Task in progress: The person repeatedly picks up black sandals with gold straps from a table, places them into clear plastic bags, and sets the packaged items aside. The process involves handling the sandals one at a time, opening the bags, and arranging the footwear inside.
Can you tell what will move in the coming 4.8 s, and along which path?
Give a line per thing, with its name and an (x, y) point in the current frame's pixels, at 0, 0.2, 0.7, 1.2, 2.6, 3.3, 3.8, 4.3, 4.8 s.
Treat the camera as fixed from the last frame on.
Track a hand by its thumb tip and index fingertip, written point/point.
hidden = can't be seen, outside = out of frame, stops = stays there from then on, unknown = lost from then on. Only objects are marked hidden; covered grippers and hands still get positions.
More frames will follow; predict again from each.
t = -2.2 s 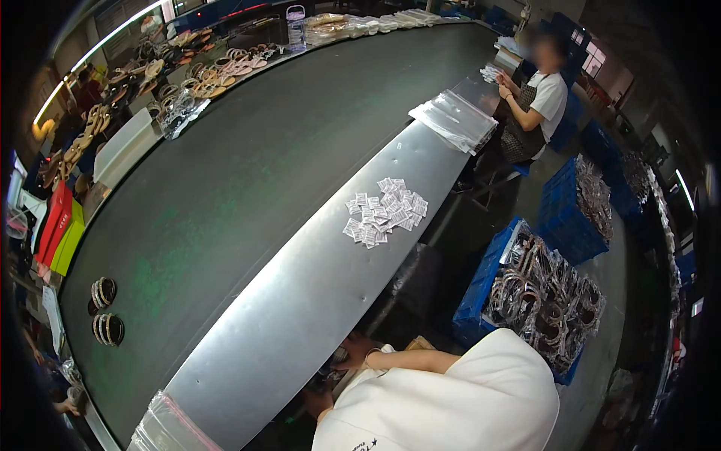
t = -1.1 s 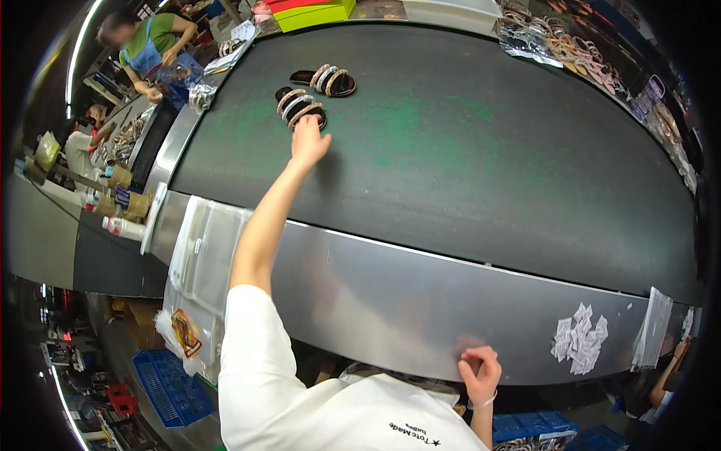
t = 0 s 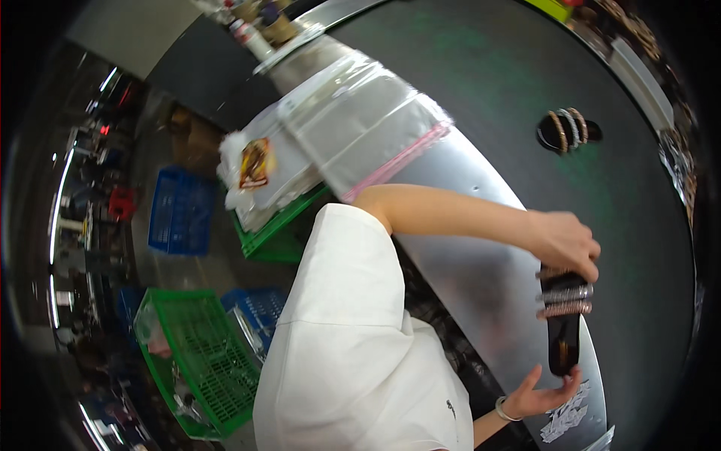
black sandal with gold straps: (564, 313) (525, 312) (509, 277) stops
red and yellow snack packet: (256, 162) (256, 162) (259, 163) (261, 159) (259, 156) (253, 155) (236, 154) (223, 167) (241, 172)
stack of small clear plastic bags: (284, 152) (284, 152) (284, 152) (284, 152) (284, 152) (284, 152) (270, 148) (266, 136) (269, 133)
left hand: (573, 267)/(581, 272) (518, 271)/(538, 276) (271, 161)/(246, 157) (270, 157)/(252, 157) (272, 155)/(243, 154) (266, 155)/(240, 148) (246, 151)/(226, 150) (233, 163)/(222, 162) (255, 169)/(231, 174)
right hand: (539, 361)/(574, 363) (503, 321)/(558, 297) (396, 234)/(406, 205) (298, 187)/(283, 178) (283, 201)/(284, 180) (286, 201)/(281, 181) (278, 185)/(279, 184) (287, 147)/(293, 144) (294, 135)/(299, 141)

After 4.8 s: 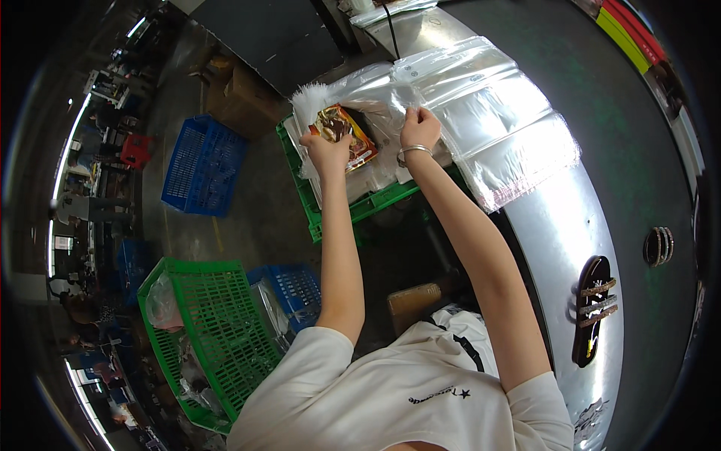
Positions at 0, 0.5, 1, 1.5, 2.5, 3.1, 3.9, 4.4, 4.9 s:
red and yellow snack packet: (347, 136) (358, 127) (346, 136) (333, 145) stops
stack of small clear plastic bags: (377, 96) (377, 90) (378, 104) (371, 112) (372, 103) (379, 114) (371, 116) stops
small clear plastic bag: hidden hidden hidden hidden hidden hidden (373, 128) (375, 116) (390, 86)
left hand: (349, 135)/(313, 135) (365, 127)/(330, 121) (377, 118)/(375, 108) (345, 123)/(343, 116) (348, 119)/(330, 115) (367, 102)/(362, 90) (368, 160)/(353, 150) (367, 124)/(349, 117) (375, 121)/(367, 112)
right hand: (409, 108)/(411, 116) (402, 105)/(403, 110) (389, 142)/(389, 135) (390, 153)/(390, 147) (403, 125)/(406, 126) (386, 151)/(393, 143) (386, 128)/(399, 129) (383, 125)/(386, 124) (393, 70)/(390, 72)

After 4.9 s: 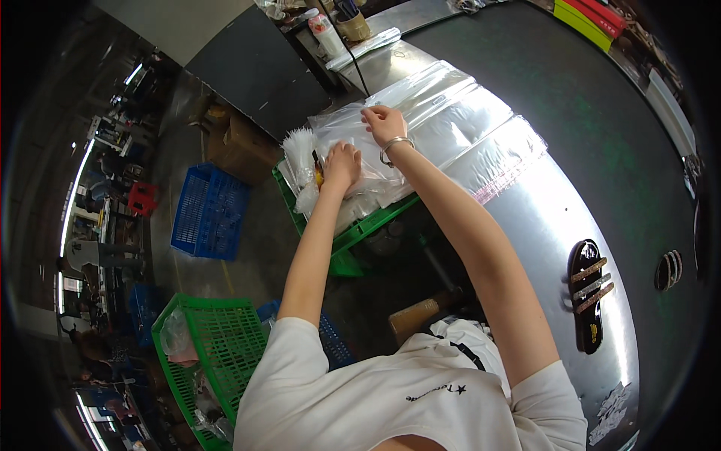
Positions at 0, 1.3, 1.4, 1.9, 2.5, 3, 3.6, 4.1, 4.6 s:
black sandal with gold straps: (587, 294) (587, 294) (587, 294) (587, 294) (593, 309) (603, 326) (593, 281) (606, 283) (577, 264)
small clear plastic bag: (366, 122) (634, 181) (624, 191) (591, 291) (586, 269) (572, 294) (618, 274) (618, 294) (587, 272)
left hand: (359, 154)/(352, 147) (544, 198)/(538, 143) (571, 222)/(566, 179) (556, 233)/(558, 243) (581, 234)/(582, 244) (583, 258)/(582, 265) (583, 354)/(596, 349) (618, 284)/(620, 273) (583, 272)/(588, 260)
right hand: (366, 107)/(365, 109) (601, 163)/(592, 154) (582, 193)/(568, 183) (569, 268)/(576, 269) (572, 357)/(594, 349) (581, 379)/(603, 374) (580, 341)/(587, 331) (608, 368)/(619, 359) (601, 427)/(602, 432)

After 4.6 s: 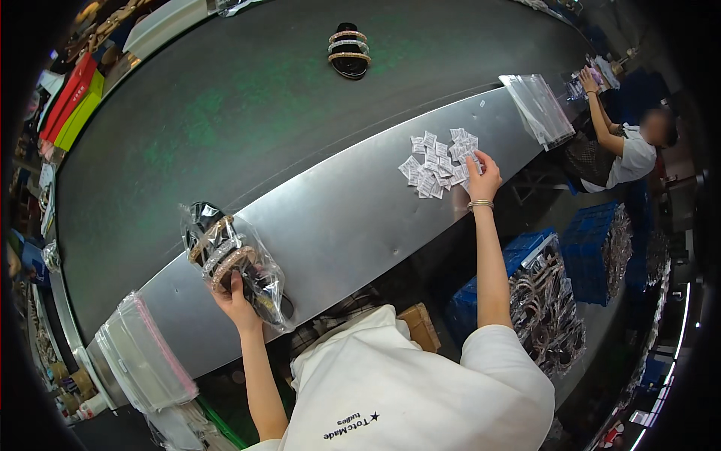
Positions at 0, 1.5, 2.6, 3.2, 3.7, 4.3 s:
black sandal with gold straps: (234, 262) (222, 302) (187, 352) (187, 374) (128, 302) (231, 277)
black sandal with gold straps: (349, 51) (309, 211) (196, 291) (187, 326) (184, 226) (272, 219)
small clear plastic bag: (234, 262) (226, 302) (209, 348) (209, 371) (150, 311) (235, 281)
small white desiccant packet: (473, 161) hidden (198, 340) (187, 366) (190, 288) (265, 235)
large clear plastic bag: hidden hidden (144, 361) (134, 388) (118, 264) (252, 264)
left hand: (231, 272)/(222, 262) (218, 307)/(213, 293) (148, 347)/(146, 344) (150, 364)/(144, 351) (195, 336)/(181, 315) (270, 303)/(270, 288)
right hand: (468, 159)/(476, 154) (336, 220)/(341, 211) (191, 330)/(202, 304) (186, 350)/(194, 345) (195, 283)/(196, 279) (285, 269)/(288, 225)

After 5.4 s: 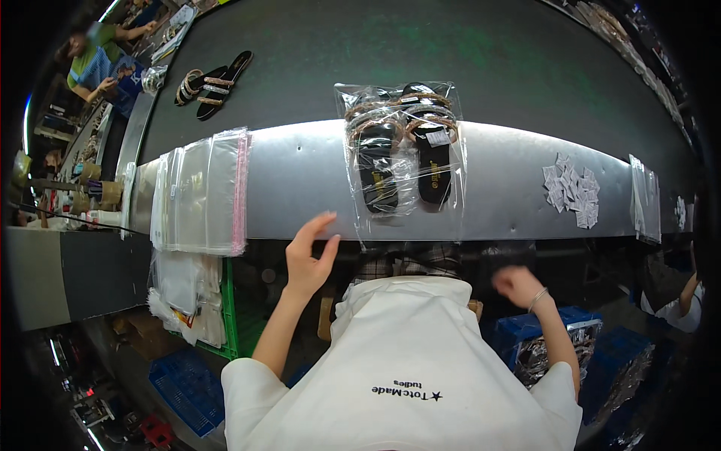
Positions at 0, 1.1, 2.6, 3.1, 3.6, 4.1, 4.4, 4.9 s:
black sandal with gold straps: (376, 154) (452, 202) hidden hidden hidden hidden hidden hidden
black sandal with gold straps: (431, 145) (509, 204) hidden hidden hidden hidden hidden hidden
small clear plastic bag: (376, 163) (450, 213) hidden hidden hidden hidden hidden hidden
small white desiccant packet: (437, 138) (512, 214) hidden hidden hidden hidden hidden hidden
large clear plastic bag: (402, 161) (474, 200) hidden hidden hidden hidden hidden hidden
small clear plastic bag: hidden hidden (189, 265) (167, 247) (309, 235) (332, 227) (309, 216) (293, 172)
left hand: (335, 232)/(339, 229) (424, 257)/(430, 259) (189, 263)/(184, 262) (173, 248)/(173, 241) (281, 202)/(290, 194) (298, 190)/(310, 192) (291, 191)/(299, 193) (250, 179)/(263, 198)
right hand: (508, 286)/(503, 281) (500, 260)/(506, 242) (560, 133)/(560, 120) (410, 142)/(403, 127) (303, 199)/(290, 178) (314, 207)/(312, 189) (311, 207)/(311, 192) (308, 109)/(308, 108)

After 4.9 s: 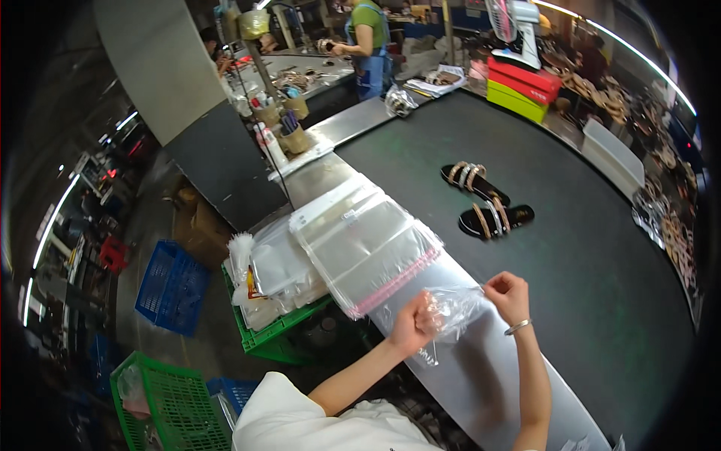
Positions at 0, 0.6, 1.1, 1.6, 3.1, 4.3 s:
black sandal with gold straps: (496, 220) (513, 267) (517, 371) (477, 378) (449, 326) (448, 324)
small clear plastic bag: (448, 316) (448, 316) (433, 327) (424, 360) (453, 321) (448, 324)
left hand: (422, 291)/(416, 312) (458, 314)/(449, 323) (456, 302)/(467, 309) (457, 326)/(469, 325) (454, 318)/(451, 304) (450, 326)/(444, 303)
right hand: (495, 282)/(495, 282) (512, 272)/(524, 275) (503, 406)/(527, 395) (494, 411)/(511, 386) (560, 438)/(577, 445) (558, 253)/(561, 254)

